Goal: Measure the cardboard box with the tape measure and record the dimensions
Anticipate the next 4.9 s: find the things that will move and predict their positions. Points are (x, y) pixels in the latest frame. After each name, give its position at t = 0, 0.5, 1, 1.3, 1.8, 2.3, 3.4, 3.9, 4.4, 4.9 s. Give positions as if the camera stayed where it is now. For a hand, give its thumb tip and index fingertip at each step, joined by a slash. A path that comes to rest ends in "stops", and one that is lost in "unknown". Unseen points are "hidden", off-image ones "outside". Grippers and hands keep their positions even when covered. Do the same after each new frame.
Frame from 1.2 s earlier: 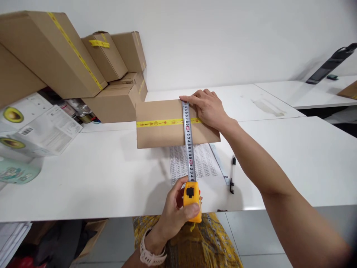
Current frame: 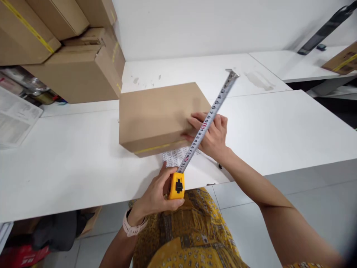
brown cardboard box with yellow tape: (163, 119) (169, 107) stops
yellow tape measure: (177, 186) (183, 195) (182, 209) (138, 179) (118, 167) stops
black and clear pen: (220, 165) (220, 165) (220, 165) (220, 165) (249, 155) (214, 152) stops
left hand: (182, 201)/(179, 170) (189, 212)/(190, 181) (187, 225)/(180, 179) (147, 185)/(135, 160) (151, 172)/(149, 158) (195, 183)/(196, 166) stops
right hand: (182, 133)/(185, 116) (317, 69)/(273, 65) (211, 178)/(200, 173) (221, 141)/(226, 136) (237, 155)/(234, 147) (198, 153)/(196, 153) (195, 156)/(200, 160) stops

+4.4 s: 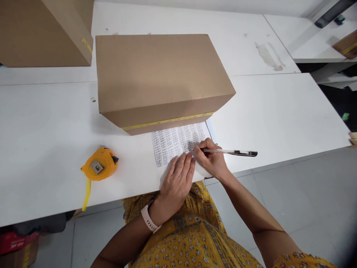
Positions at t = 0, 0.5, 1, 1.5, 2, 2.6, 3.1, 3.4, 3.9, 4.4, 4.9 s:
black and clear pen: (225, 151) (226, 151) (228, 150) (227, 150) (227, 150) (227, 150) (228, 149) (229, 149) (228, 150) (245, 153) (243, 154)
left hand: (190, 176)/(193, 159) (190, 175)/(193, 159) (190, 176)/(193, 159) (190, 175)/(193, 159) (190, 175)/(193, 159) (190, 175)/(193, 159) (190, 176)/(193, 159) (190, 176)/(193, 159) (190, 176)/(193, 159) (189, 176)/(194, 159) (135, 167)/(122, 154)
right hand: (194, 147)/(200, 152) (195, 146)/(201, 152) (196, 146)/(202, 152) (196, 146)/(202, 152) (196, 146)/(202, 152) (196, 146)/(203, 152) (197, 145)/(204, 151) (198, 145)/(204, 151) (197, 144)/(204, 151) (210, 138)/(213, 143) (240, 133)/(231, 122)

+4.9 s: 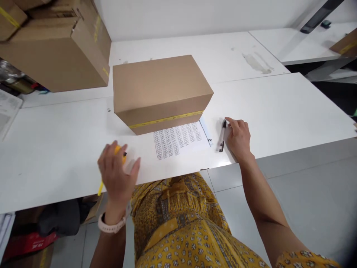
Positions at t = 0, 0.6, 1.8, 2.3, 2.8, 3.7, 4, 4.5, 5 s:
brown cardboard box with yellow tape: (161, 94) (161, 94) (161, 94) (161, 94) (161, 94) (161, 94) (161, 94) (160, 76) (159, 70)
yellow tape measure: (116, 156) (172, 186) (95, 92) (96, 93) (175, 167) (177, 168) (127, 151) (102, 111) (173, 157)
left hand: (140, 158)/(129, 146) (176, 195)/(170, 171) (85, 69)/(97, 84) (88, 71)/(98, 83) (184, 171)/(182, 143) (185, 174)/(180, 145) (131, 150)/(123, 137) (103, 104)/(102, 92) (179, 159)/(176, 143)
right hand: (233, 130)/(224, 121) (193, 174)/(184, 179) (196, 71)/(191, 69) (195, 71)/(199, 86) (164, 37)/(168, 47) outside/(176, 30) (218, 63)/(200, 71) (186, 24)/(189, 41) (187, 29)/(170, 11)

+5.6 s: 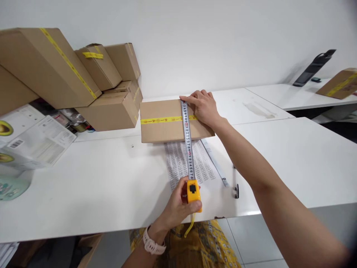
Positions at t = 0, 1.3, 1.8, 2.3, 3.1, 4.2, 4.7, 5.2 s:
brown cardboard box with yellow tape: (176, 121) (175, 139) stops
yellow tape measure: (194, 196) outside (182, 253) (128, 190) stops
black and clear pen: (236, 182) (236, 182) (236, 182) (247, 180) (238, 180) (234, 177) stops
left hand: (202, 202)/(195, 182) outside/(205, 239) outside/(170, 211) (135, 193)/(132, 177) (215, 211)/(216, 192) stops

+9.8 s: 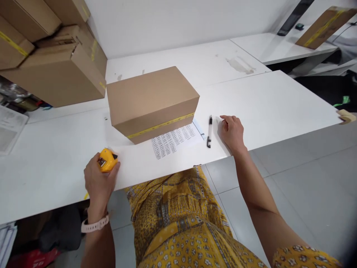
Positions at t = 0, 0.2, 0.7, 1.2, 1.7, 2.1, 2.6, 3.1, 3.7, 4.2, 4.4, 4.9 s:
brown cardboard box with yellow tape: (152, 104) (152, 104) (152, 104) (152, 104) (152, 104) (152, 104) (152, 104) (152, 104) (152, 104) (149, 106) (151, 99) (148, 85)
yellow tape measure: (107, 160) (119, 166) (161, 192) (63, 117) (80, 104) (79, 105) (116, 165) (178, 160) (177, 168) (104, 153) (68, 128) (166, 158)
left hand: (118, 161)/(101, 152) (131, 167)/(118, 157) (163, 192)/(154, 165) (62, 110)/(73, 113) (82, 96)/(94, 101) (83, 97)/(95, 101) (134, 164)/(140, 137) (180, 143)/(187, 141) (181, 161)/(182, 148) (113, 146)/(109, 138) (80, 121)/(88, 113) (178, 160)/(173, 142)
right hand: (226, 123)/(219, 117) (227, 129)/(221, 125) (203, 157)/(194, 151) (186, 71)/(191, 72) (179, 78)/(180, 83) (180, 79)/(188, 90) (173, 43)/(176, 56) (151, 54)/(154, 72) (154, 34)/(157, 58) (183, 94)/(179, 86) (174, 63)/(177, 69) (167, 44)/(159, 40)

